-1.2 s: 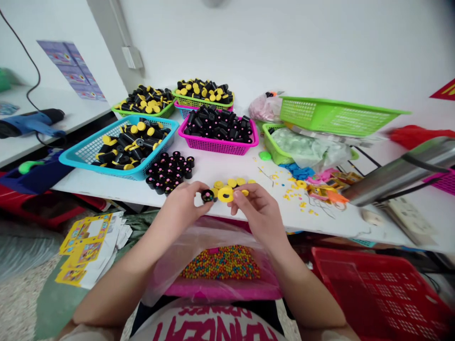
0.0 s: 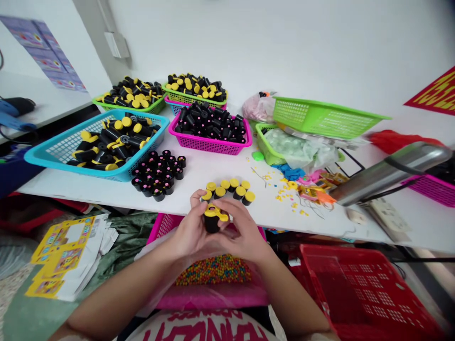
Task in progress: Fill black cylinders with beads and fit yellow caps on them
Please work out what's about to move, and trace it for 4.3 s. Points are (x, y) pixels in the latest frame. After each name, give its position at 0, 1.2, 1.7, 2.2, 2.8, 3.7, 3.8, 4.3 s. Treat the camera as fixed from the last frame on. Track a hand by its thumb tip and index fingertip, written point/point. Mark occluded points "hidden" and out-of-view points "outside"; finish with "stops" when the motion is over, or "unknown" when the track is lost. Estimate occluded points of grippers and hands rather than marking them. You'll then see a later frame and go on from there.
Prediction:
black cylinder: (211, 223) hidden (200, 200) stops
yellow cap: (214, 212) (217, 220) (199, 195) stops
black cylinder: hidden hidden hidden hidden (182, 202) (224, 217) (218, 220) (218, 224)
yellow cap: hidden hidden hidden hidden (266, 184) (225, 211) (221, 212) (221, 216)
left hand: (208, 200)/(208, 195) (212, 225)/(218, 215) (203, 201)/(197, 180) (159, 197)/(146, 190) (191, 210)/(176, 203) (219, 213)/(222, 208) (216, 207)/(216, 202) (218, 205)/(214, 201)
right hand: (213, 234)/(213, 208) (226, 225)/(222, 193) unknown

